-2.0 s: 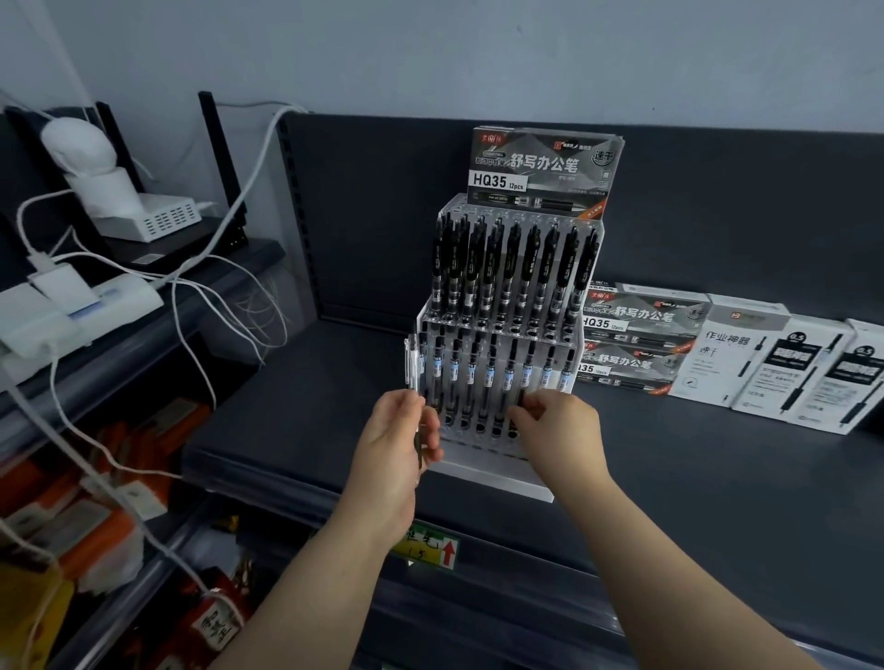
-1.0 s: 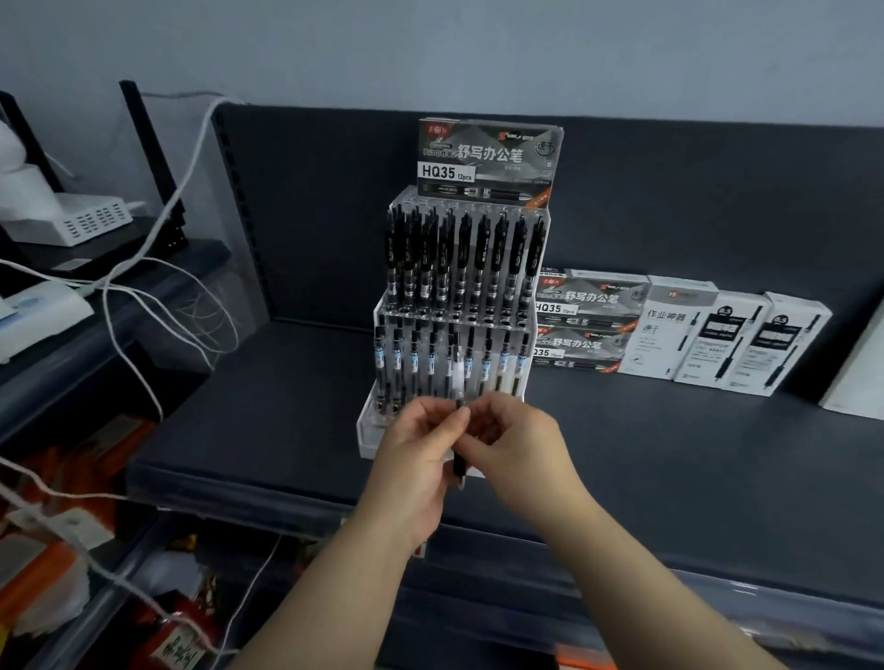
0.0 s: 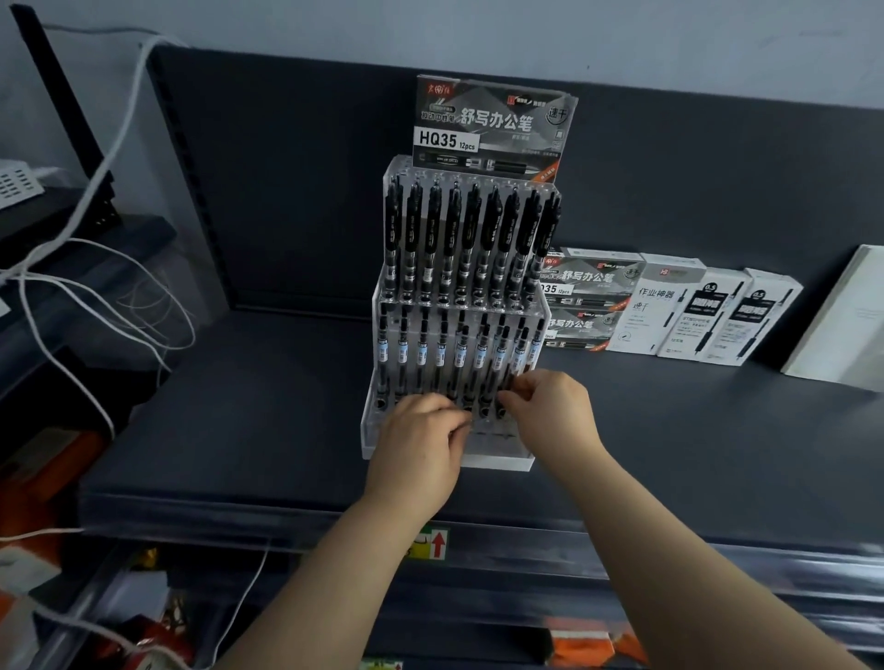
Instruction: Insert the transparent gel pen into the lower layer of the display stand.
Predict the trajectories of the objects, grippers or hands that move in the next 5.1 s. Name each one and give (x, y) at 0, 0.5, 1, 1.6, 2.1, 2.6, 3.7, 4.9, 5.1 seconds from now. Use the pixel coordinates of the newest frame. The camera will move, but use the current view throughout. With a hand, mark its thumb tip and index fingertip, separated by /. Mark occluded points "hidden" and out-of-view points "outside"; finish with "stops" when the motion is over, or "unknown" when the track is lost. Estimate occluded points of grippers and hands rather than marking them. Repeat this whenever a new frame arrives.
left hand: (468, 421)/(473, 407) (473, 400)/(474, 384) outside outside outside outside outside outside outside
right hand: (504, 390)/(509, 403) (546, 401)/(554, 374) outside outside outside outside outside outside outside

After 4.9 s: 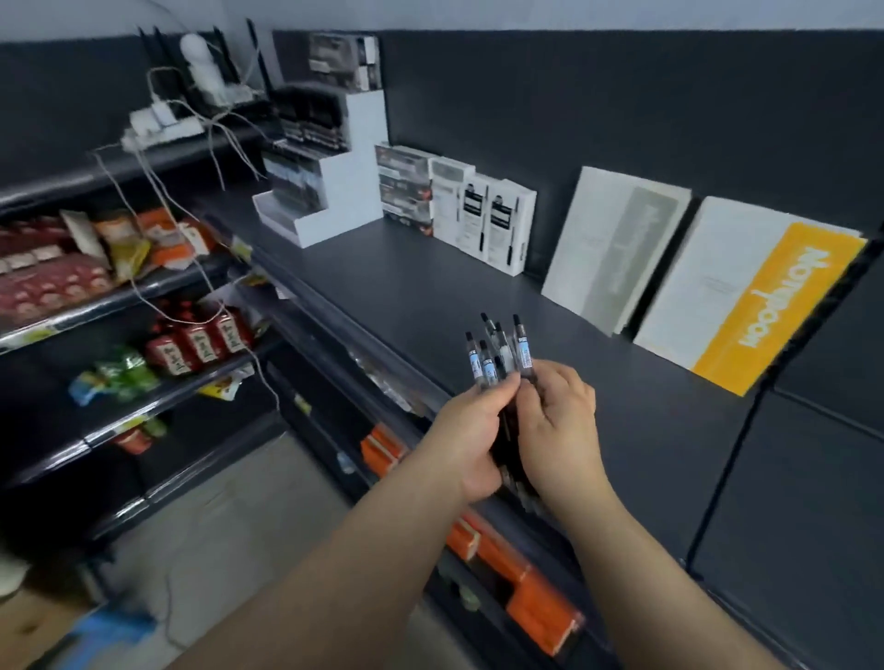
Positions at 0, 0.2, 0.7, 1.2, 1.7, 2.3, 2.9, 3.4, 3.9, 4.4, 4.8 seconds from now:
bunch of transparent gel pens: (504, 401) (397, 365) (280, 276) (252, 225) (260, 204) (248, 206) (245, 202) (223, 193) stops
transparent gel pen: hidden hidden hidden hidden hidden hidden (246, 185) (250, 153) (261, 176) (266, 181) (249, 168)
left hand: (521, 375)/(540, 374) (399, 338)/(422, 338) (287, 259)/(297, 260) (262, 202)/(268, 209) (267, 185)/(271, 187) (254, 185)/(258, 189) (250, 179)/(263, 183) (229, 174)/(235, 174) stops
right hand: (524, 379)/(499, 372) (406, 334)/(386, 334) (282, 256)/(266, 259) (301, 171)/(307, 170) (304, 187)/(306, 186) (302, 194)/(309, 194) (242, 190)/(242, 183) (250, 155)/(256, 150) (258, 179)/(267, 178) (263, 182)/(271, 192) (225, 166)/(220, 169)

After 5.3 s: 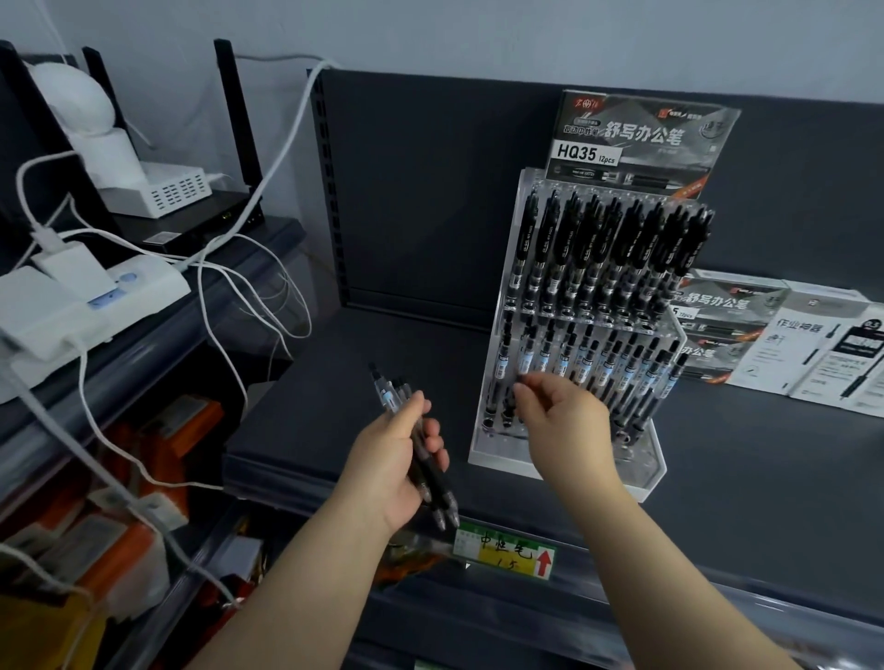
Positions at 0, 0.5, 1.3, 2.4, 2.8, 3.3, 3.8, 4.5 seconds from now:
bunch of transparent gel pens: (416, 448) (426, 440) (450, 431) (448, 427) (470, 426) (459, 437) (469, 446) (552, 444)
transparent gel pen: hidden hidden (485, 434) (537, 390) (541, 388) (541, 388) (541, 388) hidden
transparent gel pen: hidden hidden hidden hidden (489, 433) (579, 374) (555, 393) hidden
left hand: (428, 394)/(434, 406) (442, 401)/(455, 393) (476, 394)/(489, 386) (463, 386)/(478, 385) (493, 388)/(516, 381) (457, 369)/(476, 391) (472, 389)/(489, 394) (565, 390)/(590, 383)
right hand: (520, 380)/(515, 373) (519, 386)/(518, 393) (470, 432)/(473, 442) (528, 394)/(534, 396) (480, 430)/(473, 431) (566, 371)/(564, 376) (549, 395)/(547, 398) (558, 427)/(545, 430)

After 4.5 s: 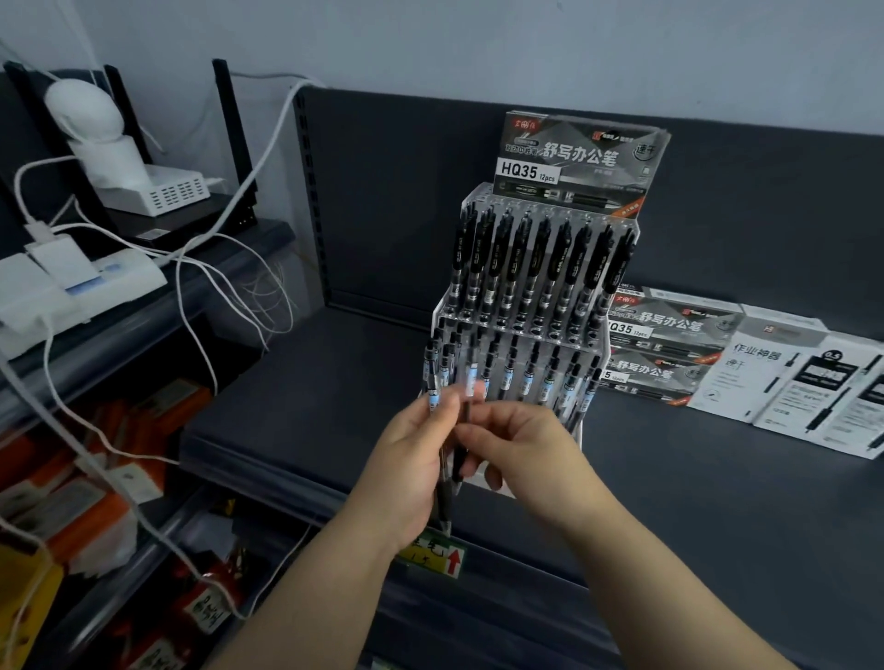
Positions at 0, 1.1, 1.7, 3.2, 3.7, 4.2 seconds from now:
bunch of transparent gel pens: (442, 442) (420, 433) (451, 440) hidden hidden hidden
transparent gel pen: (466, 419) (500, 406) hidden hidden hidden hidden
left hand: (457, 392)/(490, 389) (427, 385)/(436, 393) (456, 388)/(483, 393) (468, 450)/(472, 431) (514, 462)/(501, 424) outside
right hand: (457, 429)/(444, 430) (493, 411)/(499, 424) (457, 449)/(446, 443) (514, 410)/(512, 404) (631, 500)/(628, 486) outside

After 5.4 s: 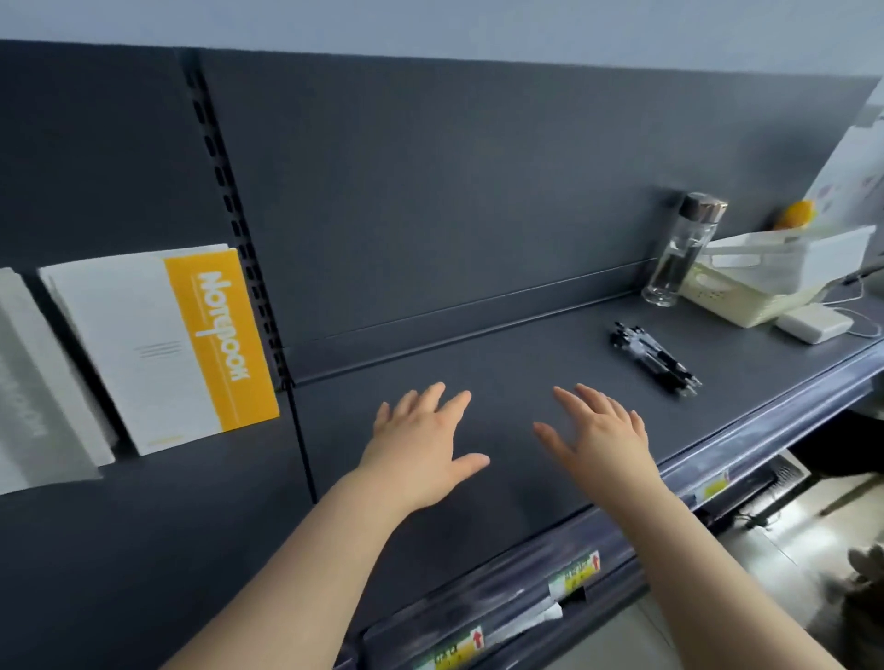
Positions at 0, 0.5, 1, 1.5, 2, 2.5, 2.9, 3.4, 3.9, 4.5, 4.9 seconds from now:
bunch of transparent gel pens: (656, 359) (679, 346) (688, 333) (670, 337) outside hidden hidden hidden hidden hidden hidden
left hand: (488, 447)/(468, 380) (653, 364)/(618, 348) (661, 338)/(652, 335) (610, 329)/(612, 332) (354, 613)/(363, 584) unknown
right hand: (535, 419)/(555, 381) (662, 340)/(665, 324) (643, 347)/(642, 352) (609, 337)/(593, 356) (354, 608)/(351, 641) unknown

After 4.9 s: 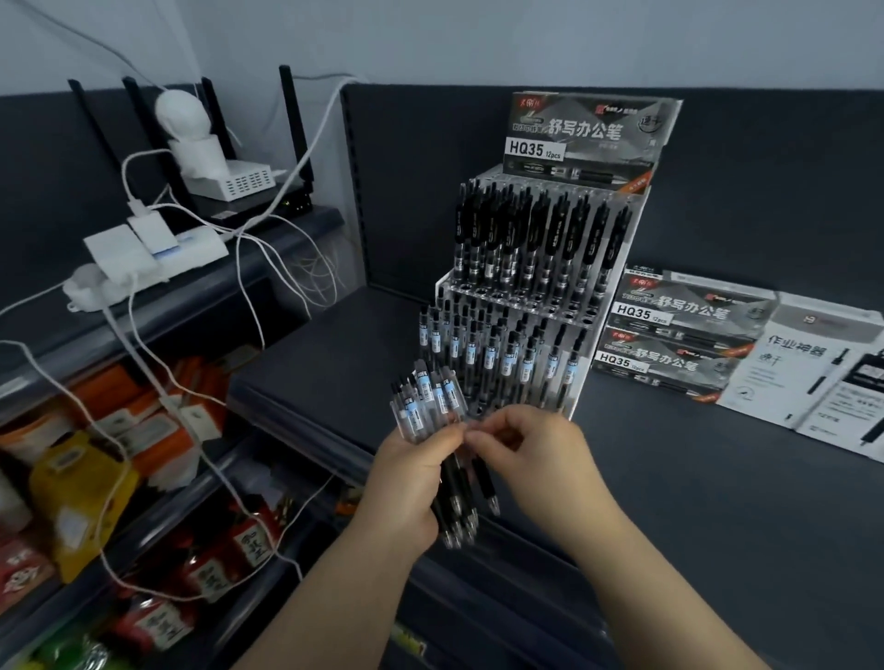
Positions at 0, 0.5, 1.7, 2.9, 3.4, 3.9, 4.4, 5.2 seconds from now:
bunch of transparent gel pens: (442, 456) (434, 461) (450, 488) (459, 480) (453, 481) (392, 450) (341, 398) (331, 389)
transparent gel pen: (472, 442) (578, 366) (545, 393) hidden hidden hidden hidden hidden
transparent gel pen: hidden hidden (477, 473) (562, 398) (561, 402) (536, 391) hidden hidden
transparent gel pen: hidden hidden hidden hidden hidden (428, 443) (426, 344) (419, 363)
left hand: (471, 426)/(477, 418) (455, 418)/(461, 419) (480, 450)/(486, 442) (489, 437)/(485, 432) (480, 439)/(480, 438) (427, 408)/(434, 404) (356, 352)/(371, 362) (359, 356)/(366, 353)
right hand: (467, 430)/(472, 437) (563, 377)/(562, 381) (465, 471)/(468, 469) (554, 407)/(557, 407) (550, 410)/(574, 406) (412, 444)/(418, 442) (421, 346)/(427, 338) (413, 367)/(423, 359)

